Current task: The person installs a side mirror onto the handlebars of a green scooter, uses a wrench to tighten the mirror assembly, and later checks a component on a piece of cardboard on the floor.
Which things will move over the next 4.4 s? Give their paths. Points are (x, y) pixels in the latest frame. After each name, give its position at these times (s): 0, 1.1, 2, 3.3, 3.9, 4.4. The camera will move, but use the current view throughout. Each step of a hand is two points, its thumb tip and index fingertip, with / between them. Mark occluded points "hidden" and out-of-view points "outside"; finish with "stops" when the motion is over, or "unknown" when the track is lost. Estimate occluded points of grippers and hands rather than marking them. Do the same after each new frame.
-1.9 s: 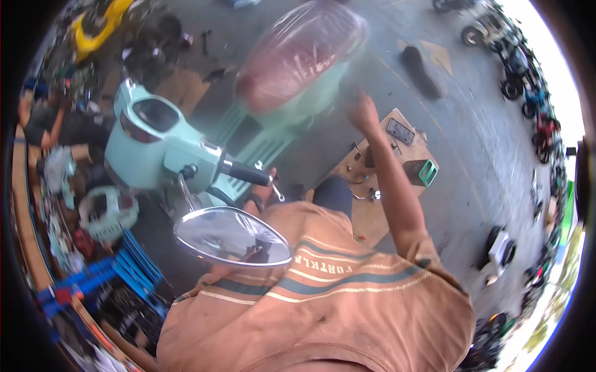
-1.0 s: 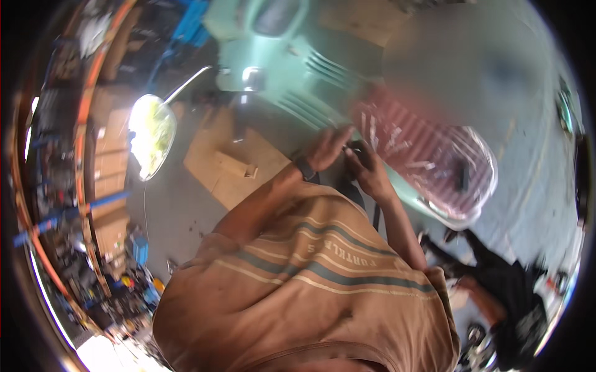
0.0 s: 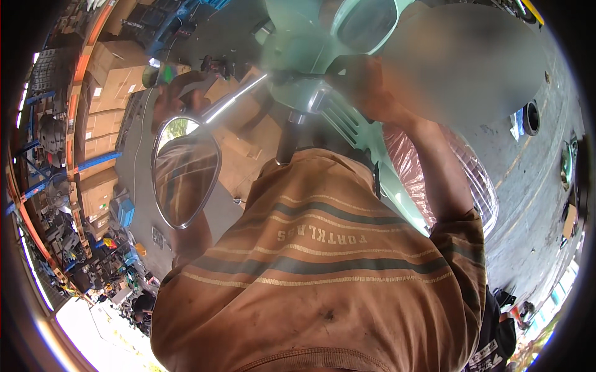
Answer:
chrome side mirror: (186, 171) (184, 177) (218, 184) (215, 186) (202, 177) (202, 177)
mint green scooter handlebar: (349, 37) (337, 36) (325, 17) (335, 24) (346, 15) (338, 26)
left hand: (168, 88)/(200, 77) (227, 89)/(237, 114) (287, 79)/(279, 103) (283, 76)/(276, 99) (262, 62)/(258, 91) (258, 117)/(264, 131)
right hand: (336, 77)/(336, 75) (305, 114)/(296, 126) (314, 98)/(313, 124) (311, 98)/(299, 128) (315, 103)/(297, 117) (312, 106)/(297, 133)

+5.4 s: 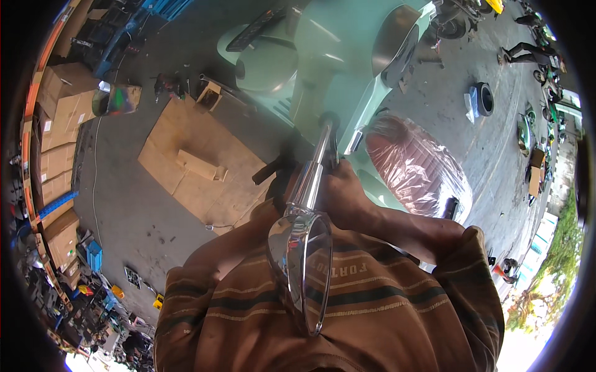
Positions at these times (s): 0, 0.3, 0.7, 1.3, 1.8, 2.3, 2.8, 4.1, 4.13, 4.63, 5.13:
small silver combination wrench: hidden hidden hidden (366, 174) (446, 139) (438, 136) (447, 126) (431, 137) (431, 138) (441, 134) (436, 125)
chrome side mirror: (301, 270) (301, 270) (301, 270) (301, 270) (332, 288) (346, 290) (344, 288) (331, 290) (329, 288) (303, 282) (326, 286)
mint green scooter handlebar: (368, 56) (367, 57) (368, 58) (379, 66) (387, 63) stops
left hand: (314, 205)/(315, 190) (325, 195)/(327, 182) (329, 194)/(330, 181) (310, 186)/(303, 170) (306, 133)/(294, 124) (323, 120)/(311, 107) (311, 122)/(295, 110) (313, 127)/(295, 115) (311, 127)/(292, 113) (293, 128)/(285, 111) (302, 126)/(294, 111)
right hand: (307, 180)/(305, 185) (306, 181)/(304, 188) (304, 184)/(307, 194) (360, 195)/(354, 205) (439, 138)/(417, 158) (432, 133)/(421, 155) (439, 124)/(432, 146) (423, 134)/(419, 154) (424, 136)/(419, 154) (435, 132)/(428, 151) (429, 123)/(424, 141)

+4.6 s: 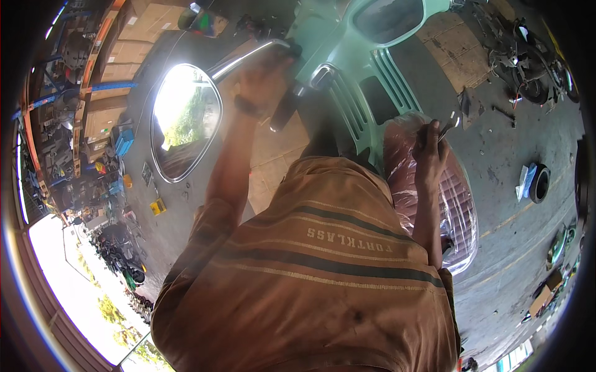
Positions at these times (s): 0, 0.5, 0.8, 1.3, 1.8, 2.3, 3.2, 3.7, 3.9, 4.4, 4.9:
small silver combination wrench: (446, 129) (441, 115) (441, 112) (453, 113) (417, 88) (362, 64) outside (408, 140) (416, 157) (433, 175) (439, 197)
chrome side mirror: (186, 122) (188, 123) (187, 121) (198, 119) (220, 97) (181, 121) (188, 117) (150, 11) stops
mint green scooter handlebar: (374, 21) (374, 21) (374, 21) (374, 21) (374, 21) (360, 4) (369, 3) (372, 3) (378, 1) outside (385, 5)
left hand: (290, 61)/(287, 45) (291, 57)/(291, 45) (301, 52)/(292, 40) (297, 61)/(289, 53) (277, 88)/(268, 76) (197, 125)/(189, 108) (172, 146)/(185, 115) (272, 94)/(271, 95) (258, 76)/(256, 78) (238, 30)/(234, 35) (251, 110)/(258, 110)
right hand: (438, 123)/(425, 142) (433, 108)/(422, 128) (433, 106)/(422, 126) (441, 110)/(433, 129) (406, 87)/(402, 101) (343, 60)/(341, 73) outside (404, 138)/(400, 139) (412, 157)/(408, 157) (430, 177)/(433, 176) (433, 199)/(443, 192)

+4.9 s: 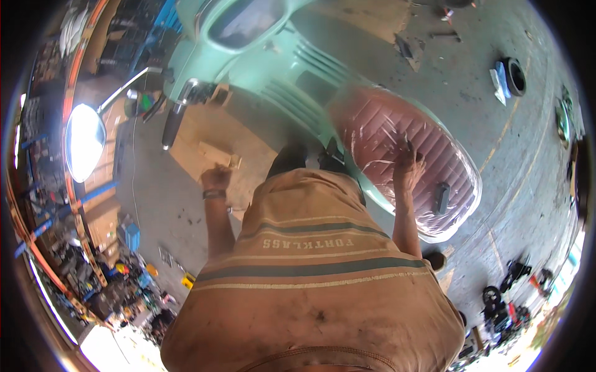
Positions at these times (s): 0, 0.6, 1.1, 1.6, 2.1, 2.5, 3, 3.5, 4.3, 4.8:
small silver combination wrench: (409, 149) (296, 164) (217, 178) (210, 219) (216, 224) (221, 231) (212, 226) (200, 228) (186, 211) (191, 218)
left hand: (208, 165)/(213, 162) (229, 224)/(232, 221) (292, 255)/(298, 254) (295, 224)/(295, 221) (253, 207)/(255, 206) (231, 172)/(226, 171) (229, 164)/(229, 166) (215, 144)/(219, 147) (239, 158)/(242, 161) (234, 170)/(236, 172)
right hand: (404, 154)/(410, 142) (315, 147)/(306, 131) (221, 184)/(219, 178) (212, 221)/(211, 216) (217, 224)/(218, 221) (221, 231)/(222, 227) (213, 227)/(215, 223) (202, 229)/(204, 226) (187, 213)/(189, 209) (194, 221)/(196, 217)

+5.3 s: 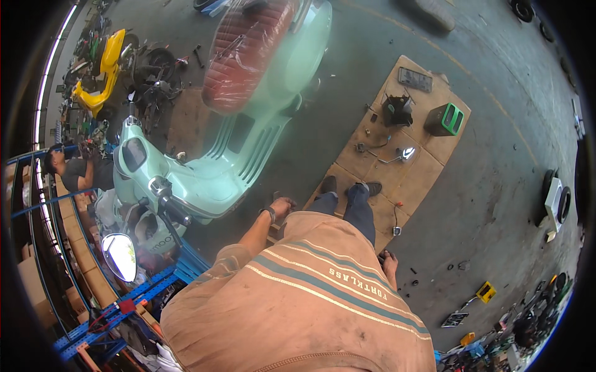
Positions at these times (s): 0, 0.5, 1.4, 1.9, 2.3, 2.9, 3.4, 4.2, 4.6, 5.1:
small silver combination wrench: (384, 258) (412, 247) (489, 196) (495, 176) hidden hidden hidden (354, 246) (328, 241) (295, 258)
left hand: (289, 208)/(295, 205) (288, 210)/(291, 213) (405, 265)/(406, 260) (468, 288)/(467, 284) (472, 285)/(474, 283) (467, 276)/(469, 274) (469, 277)/(470, 273) (387, 274)/(392, 272) (363, 282)/(366, 282) (309, 306)/(310, 304)
right hand: (386, 251)/(385, 250) (413, 239)/(412, 239) (486, 190)/(484, 190) (491, 179)/(488, 176) (502, 187)/(499, 183) (506, 182)/(503, 179) (497, 174)/(494, 171) (354, 249)/(353, 245) (331, 249)/(331, 243) (289, 258)/(294, 256)

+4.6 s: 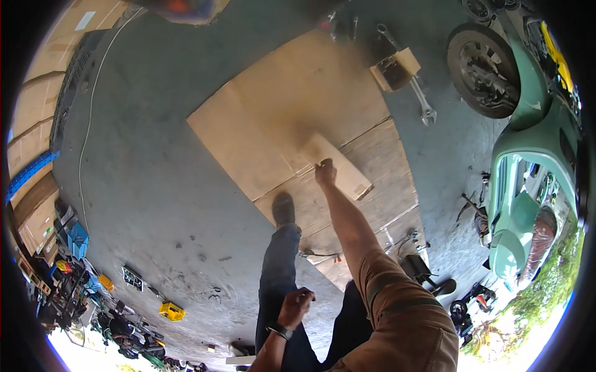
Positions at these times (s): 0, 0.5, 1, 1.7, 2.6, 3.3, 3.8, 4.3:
small silver combination wrench: (321, 165) (410, 171) (461, 5) hidden hidden hidden hidden hidden
left hand: (307, 296)/(309, 303) (288, 207)/(295, 209) (347, 49)/(355, 55) outside unknown
right hand: (305, 166)/(313, 166) (414, 157)/(405, 163) (460, 2)/(457, 7) unknown

